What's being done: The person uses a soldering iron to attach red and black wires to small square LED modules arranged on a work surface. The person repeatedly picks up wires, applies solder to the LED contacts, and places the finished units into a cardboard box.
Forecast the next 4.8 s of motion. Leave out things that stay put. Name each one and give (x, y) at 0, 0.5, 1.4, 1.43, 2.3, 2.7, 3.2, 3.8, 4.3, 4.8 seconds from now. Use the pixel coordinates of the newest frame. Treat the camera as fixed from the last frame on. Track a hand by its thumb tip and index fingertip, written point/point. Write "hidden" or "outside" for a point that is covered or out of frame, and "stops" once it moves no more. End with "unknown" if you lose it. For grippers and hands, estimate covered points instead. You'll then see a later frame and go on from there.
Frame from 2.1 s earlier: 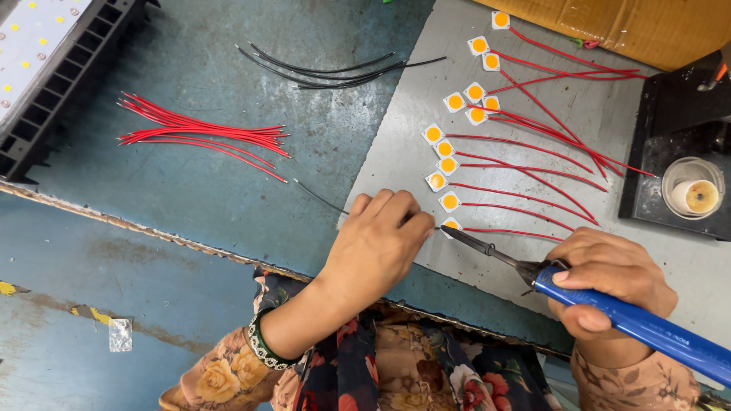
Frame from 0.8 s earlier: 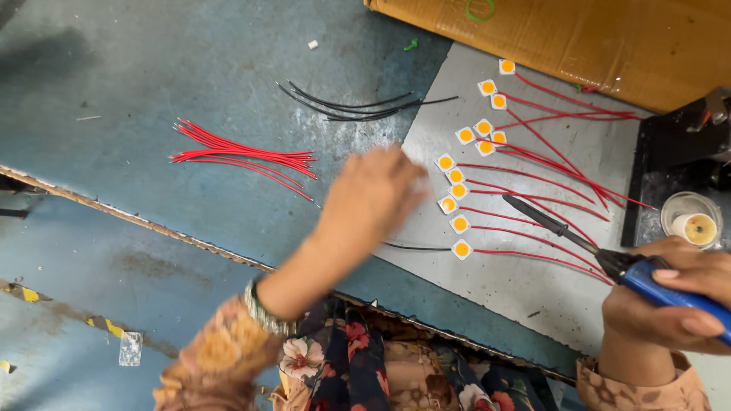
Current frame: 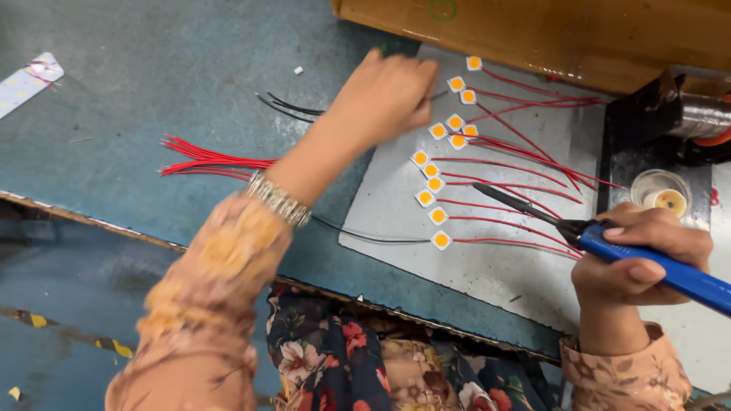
blue soldering iron: (623, 249) (565, 266) (549, 266) (547, 265) (551, 261) (531, 262) (525, 264) (537, 266) (568, 254) (589, 234)
black wire: (436, 95) (334, 208) (334, 206) (333, 207) (328, 208) (327, 208) (325, 210) (324, 208) (323, 207) (370, 218)
left hand: (418, 110)/(417, 97) (411, 221)/(408, 215) (412, 223)/(410, 216) (412, 223)/(410, 216) (411, 222)/(411, 214) (411, 223)/(411, 214) (412, 222)/(410, 213) (412, 221)/(409, 213) (412, 227)/(411, 217) (350, 123)/(350, 119)
right hand: (649, 265)/(647, 229) (561, 263)/(561, 240) (527, 264)/(533, 239) (524, 264)/(531, 239) (534, 258)/(542, 235) (501, 259)/(514, 242) (492, 260)/(506, 242) (513, 257)/(523, 236) (568, 254)/(574, 228) (608, 244)/(607, 214)

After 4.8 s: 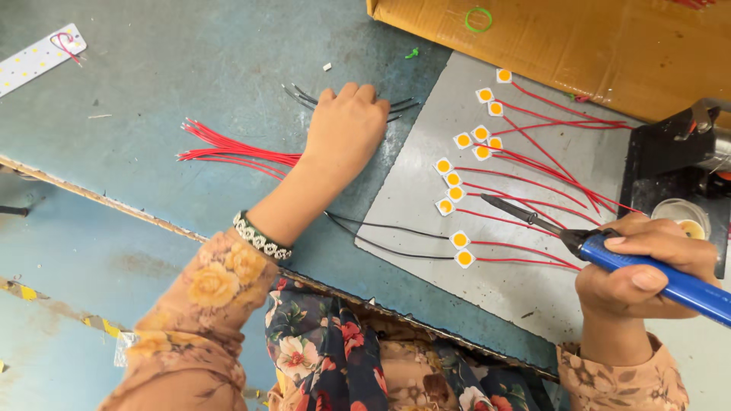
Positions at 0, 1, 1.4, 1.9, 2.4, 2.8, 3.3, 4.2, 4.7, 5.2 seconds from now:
blue soldering iron: (623, 258) (600, 252) (573, 243) (563, 242) (552, 242) (563, 243) (539, 252) (637, 258) (648, 256) (666, 260)
square LED module with red lead: (445, 207) (445, 207) (445, 207) (445, 207) (445, 207) (445, 207) (445, 207) (453, 235) stops
black wire: hidden (362, 173) (356, 171) (351, 173) (346, 176) (345, 178) (343, 182) (351, 187) (406, 240) (406, 240)
left hand: (377, 123)/(377, 118) (418, 200)/(419, 194) (419, 202)/(419, 199) (417, 202)/(419, 200) (419, 201)/(418, 197) (421, 203)/(418, 196) (420, 201)/(416, 195) (423, 228)/(422, 222) (390, 105)/(392, 102) (396, 93)/(394, 88)
right hand: (644, 271)/(642, 238) (586, 250)/(580, 220) (541, 232)/(542, 214) (527, 234)/(534, 215) (515, 232)/(524, 215) (524, 234)/(532, 216) (501, 238)/(513, 222) (658, 258)/(651, 234) (672, 249)/(653, 233) (682, 252)/(656, 231)

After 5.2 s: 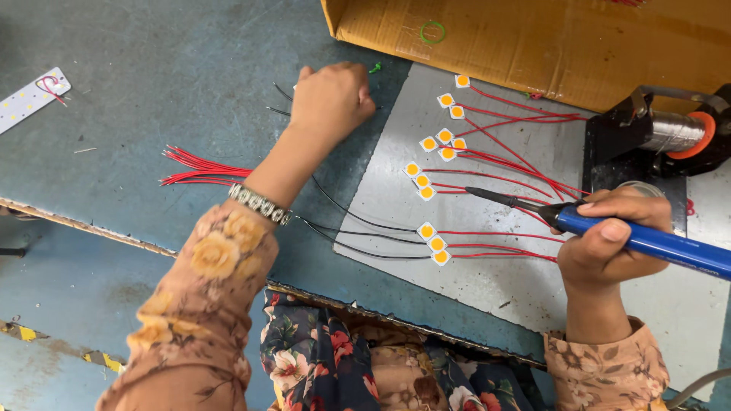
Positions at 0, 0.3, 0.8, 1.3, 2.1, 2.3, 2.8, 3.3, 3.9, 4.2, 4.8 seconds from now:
blue soldering iron: (611, 229) (601, 221) (593, 220) (535, 228) (519, 234) (516, 234) (513, 236) (513, 240) (533, 240) (598, 240) (596, 224)
square LED module with red lead: (426, 192) (426, 192) (423, 206) stops
black wire: hidden (341, 164) (340, 166) (325, 199) (324, 201) (323, 202) (322, 206) (322, 208) (323, 205) stops
left hand: (366, 101)/(363, 97) (410, 179)/(407, 171) (408, 196)/(406, 186) (403, 215)/(397, 209) stops
right hand: (619, 219)/(603, 205) (611, 219)/(600, 201) (606, 219)/(597, 199) (506, 224)/(509, 205) (487, 229)/(493, 213) (485, 232)/(490, 217) (485, 232)/(492, 217) (477, 233)/(487, 216) (518, 240)/(522, 214) (632, 255)/(621, 237) (609, 231)/(609, 207)

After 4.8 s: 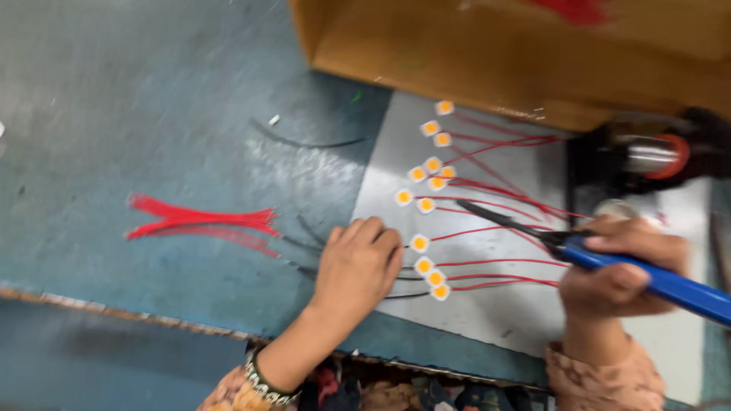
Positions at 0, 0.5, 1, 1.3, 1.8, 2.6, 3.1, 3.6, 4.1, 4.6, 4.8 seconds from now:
blue soldering iron: (611, 263) (660, 274) (642, 273) (643, 272) (664, 267) (635, 261) (563, 232) (546, 237) (539, 240) (524, 246) (510, 257)
black wire: (319, 249) (412, 250) (383, 259) stops
black wire: (304, 145) (304, 145) (303, 134) (285, 128) (370, 197) (330, 211) (323, 212) (325, 213) stops
left hand: (399, 252)/(394, 248) (401, 251)/(397, 240) (340, 135)/(335, 127) (337, 114)/(340, 111) (422, 198)/(417, 192) (407, 221)/(405, 210) (407, 219)/(403, 210) stops
right hand: (631, 276)/(619, 240) (635, 256)/(622, 237) (622, 259)/(614, 233) (620, 253)/(612, 231) (666, 258)/(643, 239) (662, 258)/(636, 230) (553, 232)/(563, 202) (524, 234)/(522, 209) (517, 238)/(517, 209) (496, 241)/(501, 216) (482, 250)/(490, 228)

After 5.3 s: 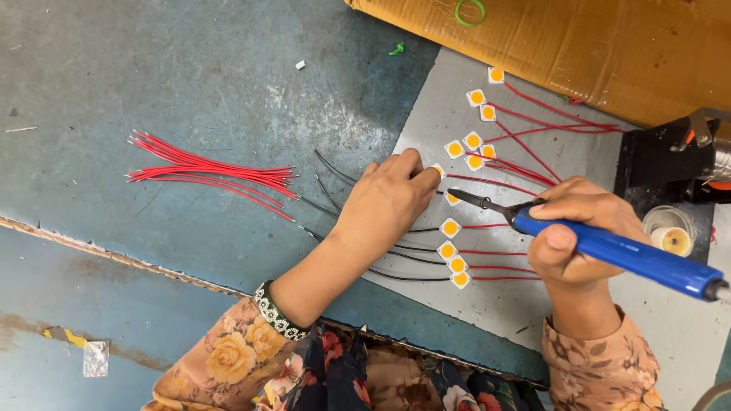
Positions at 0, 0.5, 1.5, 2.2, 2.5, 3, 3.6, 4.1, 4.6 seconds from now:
blue soldering iron: (577, 237) outside outside stops
square LED module with red lead: (460, 279) (460, 279) (472, 276) (472, 215) hidden hidden hidden hidden hidden
square LED module with red lead: (458, 265) (458, 265) (471, 265) (471, 211) hidden hidden hidden hidden hidden
square LED module with red lead: (448, 250) (448, 250) (460, 251) (464, 206) hidden hidden hidden hidden hidden
square LED module with red lead: (450, 227) (450, 227) (466, 238) (466, 202) hidden hidden hidden hidden hidden
square LED module with red lead: (452, 196) (464, 185) (472, 224) (468, 198) hidden hidden hidden hidden hidden
cluster of LED modules with red leads: (472, 154) (472, 154) (472, 154) (472, 154) (472, 154) (472, 154) (472, 154) (476, 133) (449, 158)
black wire: (377, 273) (377, 273) (419, 274) hidden hidden hidden hidden hidden hidden
black wire: (392, 252) (392, 252) (411, 253) hidden hidden hidden hidden hidden hidden
black wire: (399, 245) (399, 245) (415, 247) hidden hidden hidden hidden hidden hidden
black wire: (353, 180) (373, 195) (417, 228) hidden hidden hidden hidden hidden hidden
left hand: (429, 191)/(429, 180) (443, 186)/(442, 177) (419, 275)/(416, 219) (408, 189)/(412, 183) outside outside outside (465, 147)/(484, 128) (466, 207)/(481, 195)
right hand: (556, 234)/(553, 204) outside (590, 286)/(598, 272) (628, 310)/(625, 294) (601, 292)/(599, 277) unknown

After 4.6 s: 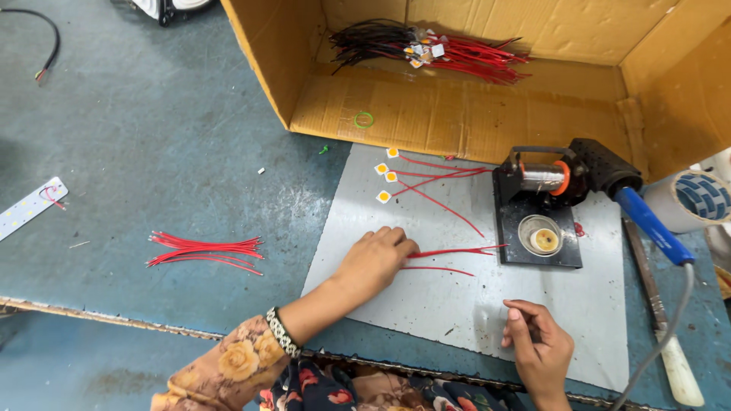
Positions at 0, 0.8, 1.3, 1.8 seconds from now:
cluster of LED modules with red leads: (386, 226) (379, 246) stops
bundle of red wires: (206, 249) (165, 291) (206, 278) (213, 265)
left hand: (401, 262)/(409, 251) (173, 316)/(170, 288) (189, 288)/(191, 277) (198, 282)/(198, 268)
right hand: (513, 311)/(509, 303) (463, 329)/(460, 315) unknown

